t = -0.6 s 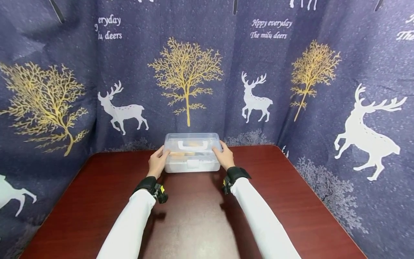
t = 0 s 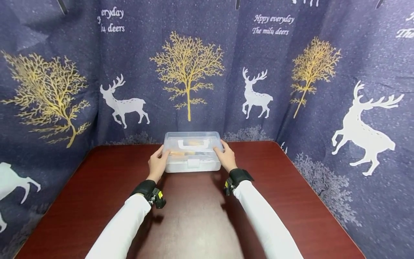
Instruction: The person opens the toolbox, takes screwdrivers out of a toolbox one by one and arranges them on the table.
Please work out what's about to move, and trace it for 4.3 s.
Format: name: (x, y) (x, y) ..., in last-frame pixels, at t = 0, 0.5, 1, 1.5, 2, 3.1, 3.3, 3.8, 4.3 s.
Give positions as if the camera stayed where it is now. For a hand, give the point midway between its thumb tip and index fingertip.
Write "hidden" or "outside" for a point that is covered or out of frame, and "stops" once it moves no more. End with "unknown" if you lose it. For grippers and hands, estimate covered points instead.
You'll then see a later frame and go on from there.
translucent white plastic toolbox: (192, 152) (192, 159) (193, 167) (194, 175) (195, 177) (196, 177) (196, 178) (194, 178) (192, 181)
left hand: (164, 147) (163, 154) (161, 164) (161, 173) (159, 168) (167, 157) (166, 160) (164, 165) (165, 174)
right hand: (217, 143) (219, 150) (221, 158) (223, 166) (231, 170) (226, 173) (226, 170) (226, 162) (222, 156)

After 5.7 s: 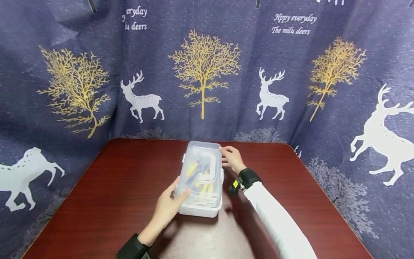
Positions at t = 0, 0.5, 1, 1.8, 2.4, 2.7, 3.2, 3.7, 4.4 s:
left hand: (183, 183) (180, 180) (188, 165) (188, 166) (189, 166) (189, 166) (205, 165) (214, 169) (208, 159)
right hand: (219, 149) (220, 154) (218, 174) (223, 174) (224, 184) (222, 184) (222, 180) stops

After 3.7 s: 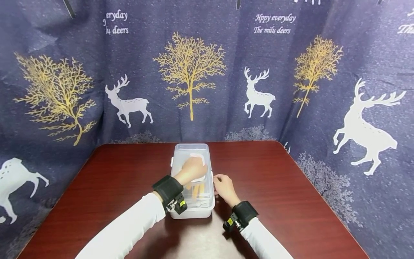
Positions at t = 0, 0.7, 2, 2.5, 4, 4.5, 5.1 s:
translucent white plastic toolbox: (193, 181) (192, 181) (190, 180) (188, 180) (176, 180) (173, 179) (171, 181)
left hand: (203, 169) (197, 160) (179, 150) (169, 149) (135, 160) unknown

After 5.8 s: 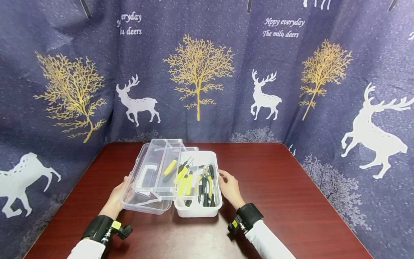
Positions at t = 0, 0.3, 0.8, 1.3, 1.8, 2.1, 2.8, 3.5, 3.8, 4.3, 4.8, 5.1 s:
translucent white plastic toolbox: (178, 180) (178, 180) (176, 180) (176, 181) (186, 177) (192, 176) stops
yellow-handled screwdriver: (190, 179) (190, 179) (190, 179) (190, 179) (190, 179) (190, 179) (190, 179) (200, 177) (200, 177) (201, 173) (208, 163) (214, 160)
left hand: (128, 177) (130, 175) (133, 180) (131, 185) (141, 181) (146, 178) (151, 161) stops
right hand: (217, 174) (217, 174) (218, 174) (218, 173) (225, 167) (228, 165) (206, 171) (198, 173) (197, 172) (199, 171) (206, 165) (213, 162)

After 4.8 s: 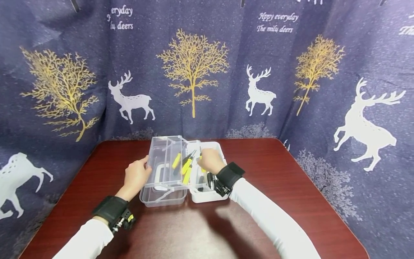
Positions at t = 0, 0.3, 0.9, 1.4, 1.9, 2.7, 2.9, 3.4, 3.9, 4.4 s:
yellow-handled screwdriver: (202, 160) (209, 156) (230, 157) (240, 164) (240, 172) stops
right hand: (201, 162) (209, 159) (230, 160) (240, 167) (240, 175) (239, 177) (239, 177) (240, 168) (218, 160) (194, 166)

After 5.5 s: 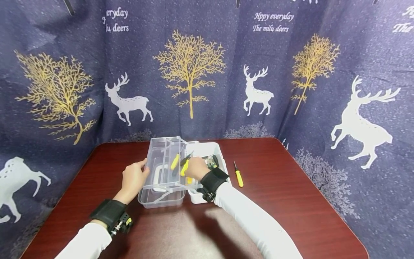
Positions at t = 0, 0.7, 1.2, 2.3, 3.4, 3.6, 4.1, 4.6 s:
yellow-handled screwdriver: (190, 173) (192, 173) (193, 170) (208, 159) (232, 158) (236, 159) (245, 162) (249, 168)
right hand: (187, 174) (187, 174) (188, 170) (207, 163) (233, 163) (237, 164) (246, 166) (250, 171)

